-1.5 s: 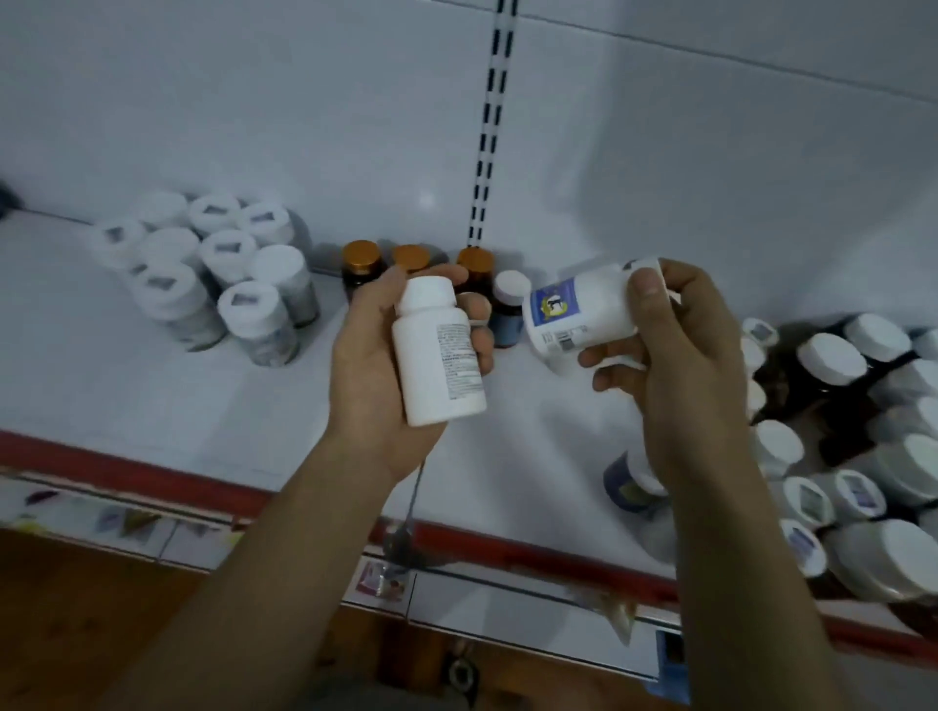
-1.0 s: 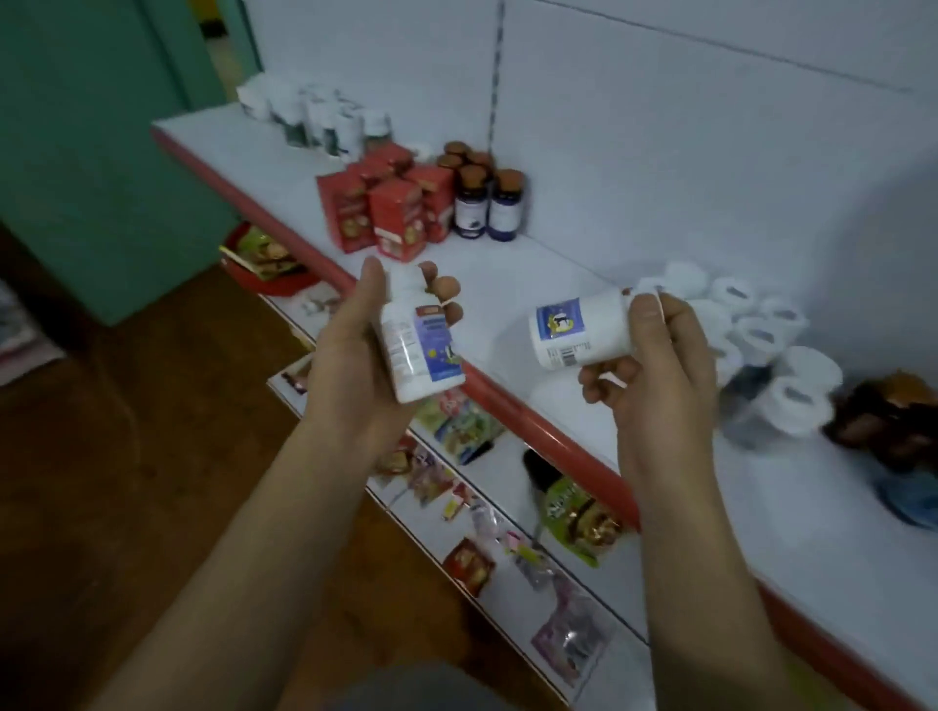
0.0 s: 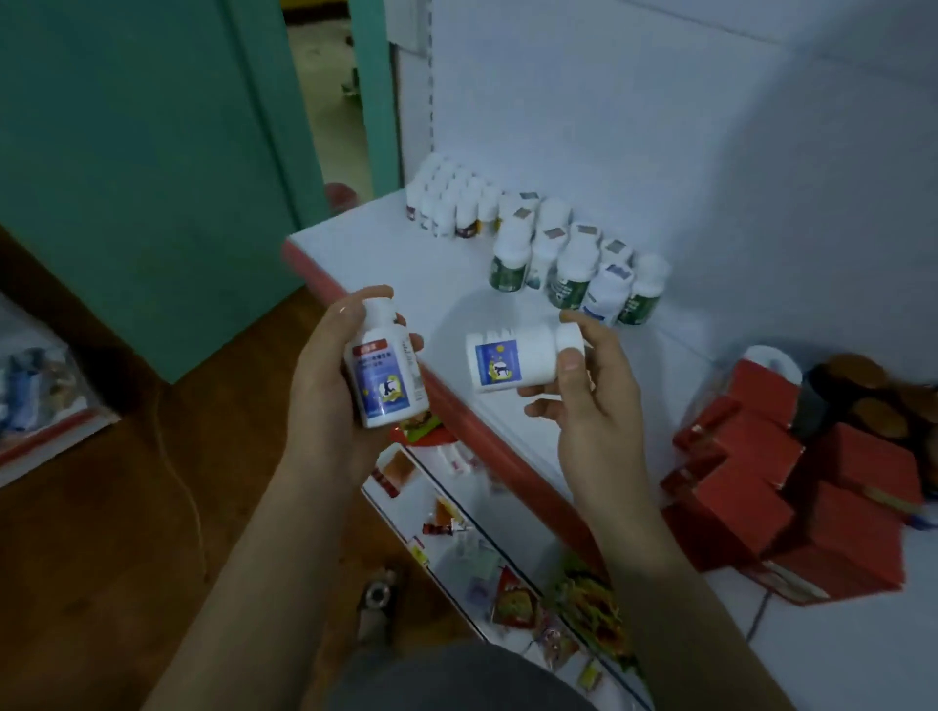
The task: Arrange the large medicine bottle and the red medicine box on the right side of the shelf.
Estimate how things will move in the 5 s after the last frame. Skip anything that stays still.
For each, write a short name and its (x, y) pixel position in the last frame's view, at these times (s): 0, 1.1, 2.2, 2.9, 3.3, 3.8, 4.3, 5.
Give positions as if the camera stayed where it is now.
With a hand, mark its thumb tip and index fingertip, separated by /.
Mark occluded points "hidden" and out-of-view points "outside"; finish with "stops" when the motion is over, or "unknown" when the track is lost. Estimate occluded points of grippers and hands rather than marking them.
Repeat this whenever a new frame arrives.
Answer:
white bottle with blue cartoon label: (384, 365) (456, 254) (571, 297) stops
white bottle with blue cartoon label: (522, 358) (510, 247) (540, 272) stops
large white medicine jar: (768, 368) (768, 368) (768, 368) (747, 378) (797, 301) outside outside outside
red medicine box: (744, 403) (744, 403) (744, 403) (744, 403) (744, 403) (750, 392) outside hidden
left hand: (367, 309)/(397, 303) (456, 205)/(484, 207) (528, 307)/(509, 245) (519, 290)/(493, 220) (648, 397)/(704, 343) (714, 403)/(749, 384) outside unknown
right hand: (568, 346)/(560, 317) (514, 222)/(524, 209) (573, 300)/(592, 273) (737, 342)/(784, 336) (803, 292)/(852, 267) outside outside unknown

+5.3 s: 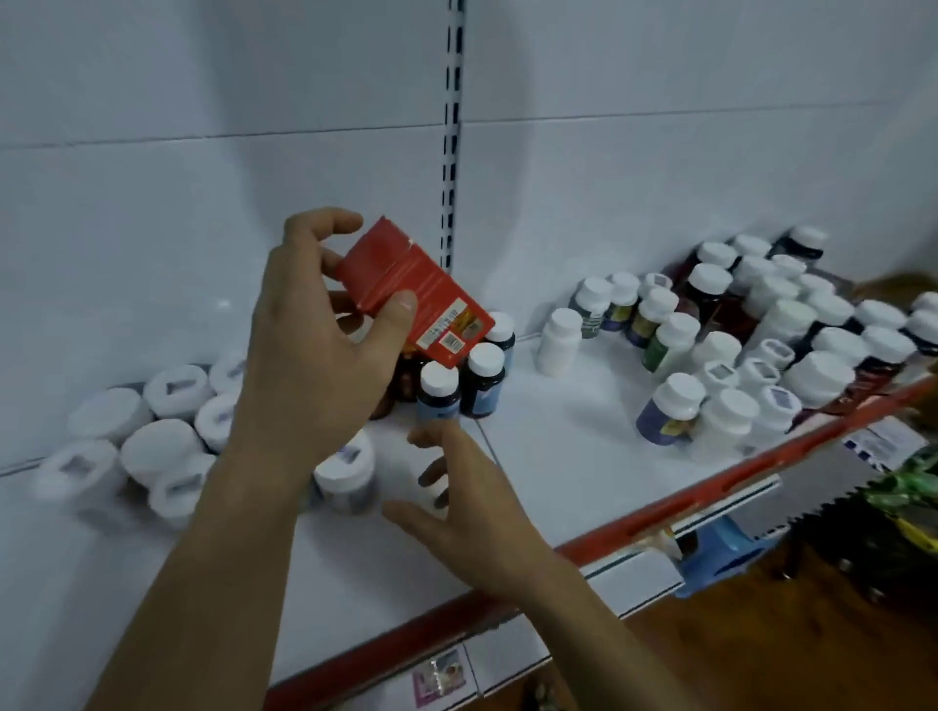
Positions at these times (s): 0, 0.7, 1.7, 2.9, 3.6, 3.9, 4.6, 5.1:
red medicine box: (415, 293) (566, 364) hidden hidden hidden hidden hidden hidden
white bottle with green label: (591, 308) (591, 308) (359, 393) hidden hidden hidden outside outside
white bottle with green label: (671, 343) (669, 342) (540, 307) hidden hidden outside outside outside
left hand: (404, 290)/(356, 228) (584, 353)/(575, 341) (316, 405)/(299, 372) unknown
right hand: (385, 504)/(407, 438) (667, 331)/(675, 305) (582, 327)/(583, 302) unknown

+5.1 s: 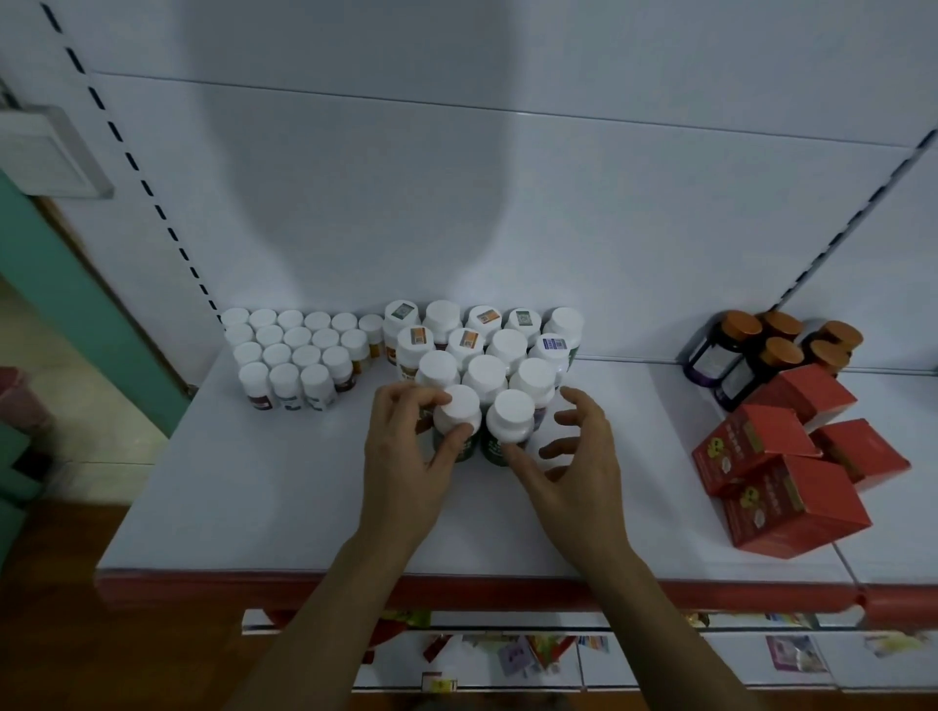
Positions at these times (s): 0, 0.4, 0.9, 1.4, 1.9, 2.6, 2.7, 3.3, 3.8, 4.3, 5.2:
red medicine box: (750, 446) (750, 446) (750, 446) (740, 425) outside outside outside outside stops
red medicine box: (860, 453) (860, 453) (844, 456) (833, 426) outside outside outside outside stops
bottle with blue and yellow label: outside outside outside outside outside outside outside outside outside outside (920, 437)
left hand: (469, 422)/(444, 398) (410, 359)/(402, 339) (676, 433)/(703, 377) (750, 439)/(759, 430) outside outside outside outside outside outside outside
right hand: (504, 449)/(562, 388) (537, 410)/(576, 351) (868, 441)/(845, 404) (857, 484)/(876, 450) outside outside outside outside outside outside outside

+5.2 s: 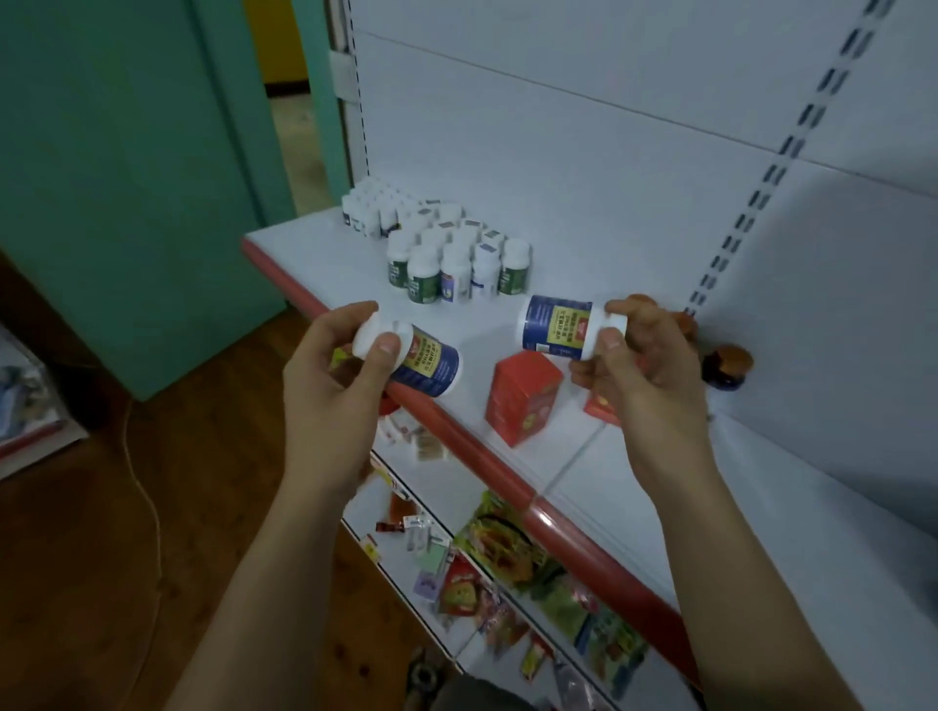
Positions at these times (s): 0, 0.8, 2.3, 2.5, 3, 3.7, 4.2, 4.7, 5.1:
red medicine box: (522, 396) (522, 396) (522, 396) (538, 427) (734, 496) outside hidden hidden hidden
red medicine box: (602, 405) (602, 405) (602, 405) (602, 405) (642, 389) outside outside hidden hidden
bottle with blue and yellow label: (409, 355) (418, 287) (510, 276) stops
bottle with blue and yellow label: (572, 328) (533, 281) (542, 275) stops
left hand: (383, 334)/(375, 310) (402, 260)/(415, 234) (429, 245)/(439, 241) (482, 254)/(498, 245) (623, 400)/(702, 371) outside unknown
right hand: (606, 335)/(604, 317) (542, 281)/(543, 269) (474, 263)/(503, 246) (487, 358)/(541, 340) (714, 456)/(788, 480) unknown

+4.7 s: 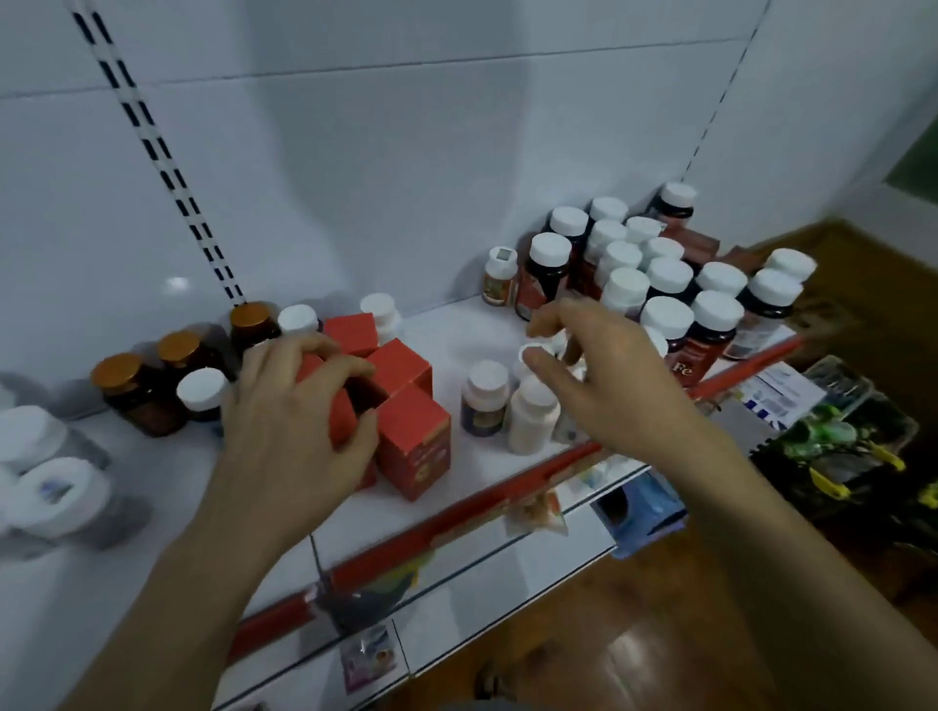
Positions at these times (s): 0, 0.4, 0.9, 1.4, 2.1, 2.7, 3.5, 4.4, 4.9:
red medicine box: (337, 418) (339, 443) stops
bottle with blue and yellow label: (485, 397) (492, 400) (424, 289) outside hidden hidden hidden outside outside
white bottle with blue cartoon label: (542, 330) (549, 326) (526, 247) (9, 439) hidden outside hidden outside outside
left hand: (372, 412)/(372, 376) (489, 383)/(498, 343) (406, 270)/(398, 238) outside unknown
right hand: (524, 351)/(526, 334) (550, 326)/(521, 304) (552, 241)/(541, 211) (79, 424)/(66, 398) unknown

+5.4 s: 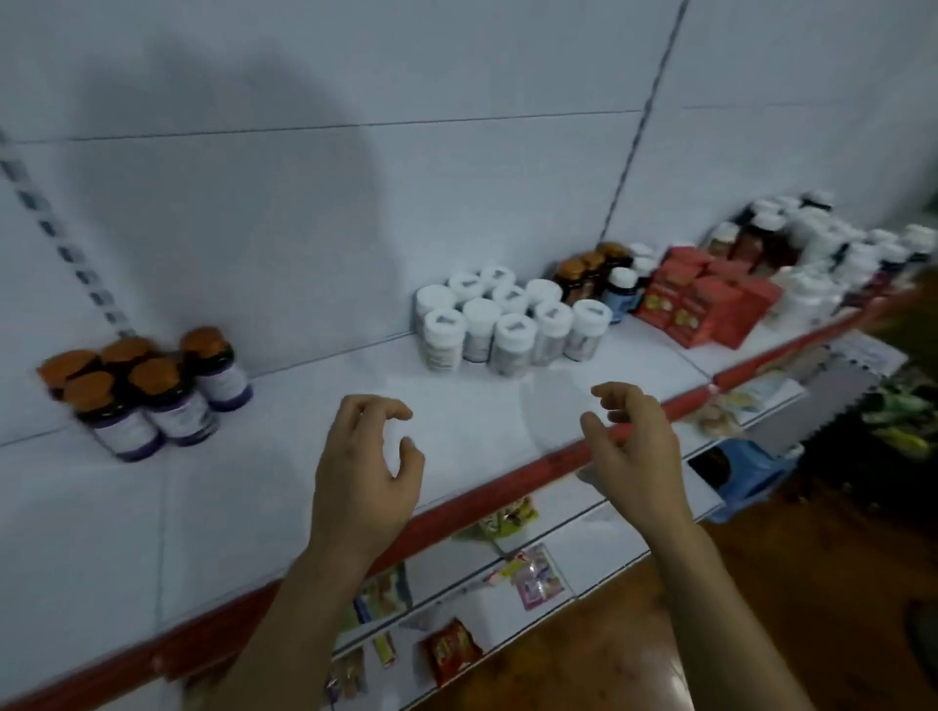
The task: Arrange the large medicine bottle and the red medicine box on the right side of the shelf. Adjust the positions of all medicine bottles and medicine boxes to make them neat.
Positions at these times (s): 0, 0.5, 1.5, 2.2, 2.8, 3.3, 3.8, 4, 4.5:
white bottle with orange and green label: hidden (833, 270) (813, 217) (630, 362) (60, 695) outside outside outside outside
white bottle with barcode sticker on cap: hidden (875, 281) (880, 198) (638, 299) (235, 452) outside outside outside outside
left hand: (410, 440)/(411, 418) (691, 295)/(694, 281) (771, 227)/(775, 207) (535, 379)/(535, 350) outside outside outside outside outside
right hand: (587, 415)/(592, 392) (849, 351)/(851, 331) (863, 200)/(856, 178) (634, 285)/(615, 267) (249, 422)/(209, 394) outside outside outside outside

